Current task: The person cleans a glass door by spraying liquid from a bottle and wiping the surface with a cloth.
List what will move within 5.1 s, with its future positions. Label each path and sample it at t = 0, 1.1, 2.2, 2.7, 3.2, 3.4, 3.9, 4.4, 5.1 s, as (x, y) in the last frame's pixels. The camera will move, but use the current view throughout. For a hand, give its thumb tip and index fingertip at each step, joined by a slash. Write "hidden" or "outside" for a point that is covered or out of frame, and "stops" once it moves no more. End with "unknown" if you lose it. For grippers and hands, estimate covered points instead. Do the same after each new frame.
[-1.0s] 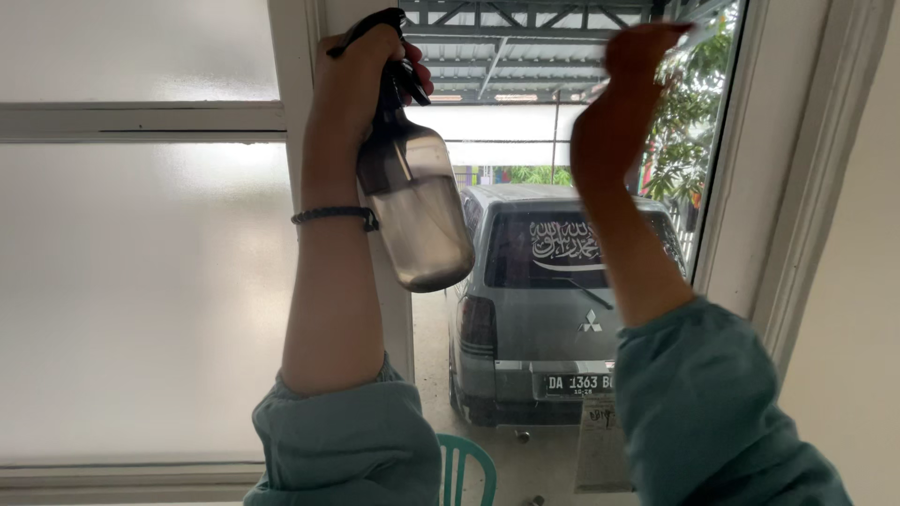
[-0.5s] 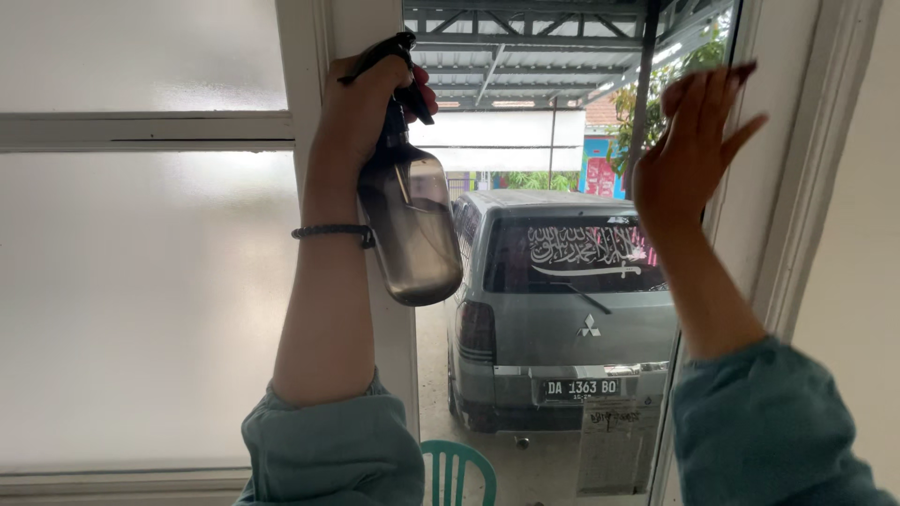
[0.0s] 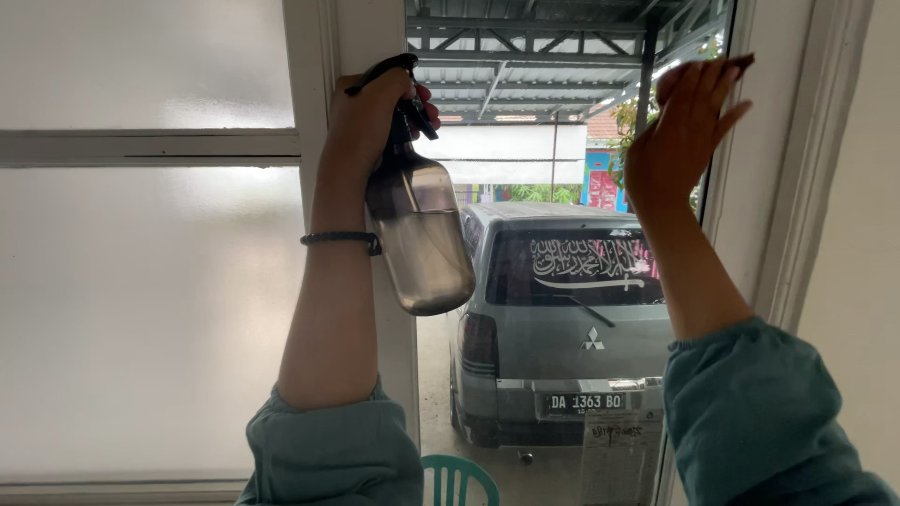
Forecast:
translucent spray bottle with black trigger: (418, 214) (396, 218) (386, 219) (393, 221) (399, 217) (387, 224) (387, 228) (369, 229) (370, 238)
small dark reddish cloth: (692, 79) (534, 43) (558, 35) (437, 87) outside (433, 80) (410, 118) (418, 114) (412, 170)
left hand: (407, 79)/(421, 98) (381, 91)/(402, 104) (373, 89)/(395, 102) (382, 89)/(403, 105) (391, 89)/(412, 103) (377, 89)/(398, 95) (369, 94)/(388, 108) (339, 88)/(367, 105) (358, 107)/(372, 126)
right hand: (673, 128)/(693, 69) (549, 93)/(517, 57) (568, 88)/(535, 48) (471, 124)/(432, 95) (537, 51)/(508, 13) (475, 116)/(434, 96) (450, 156)/(404, 119) (458, 149)/(416, 111) (446, 199)/(409, 170)

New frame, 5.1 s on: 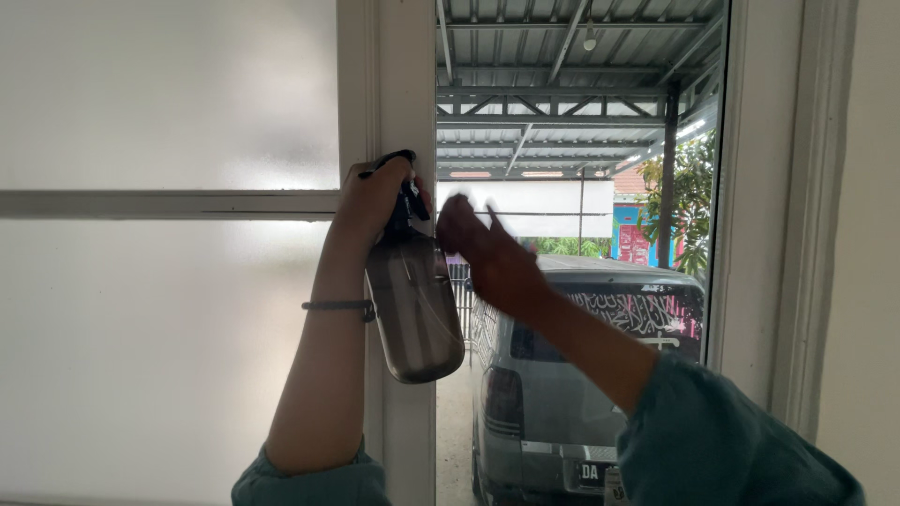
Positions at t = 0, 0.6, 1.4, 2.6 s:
translucent spray bottle with black trigger: (412, 285) (415, 287) (511, 187) (458, 165)
small dark reddish cloth: (453, 218) (539, 153) (602, 74) (695, 5)
left hand: (406, 163)/(418, 180) (417, 160)/(424, 180) (516, 14)/(524, 50) (453, 24)/(467, 45)
right hand: (485, 246)/(450, 218) (526, 193)/(523, 165) (580, 109)/(582, 78) (676, 37)/(659, 15)

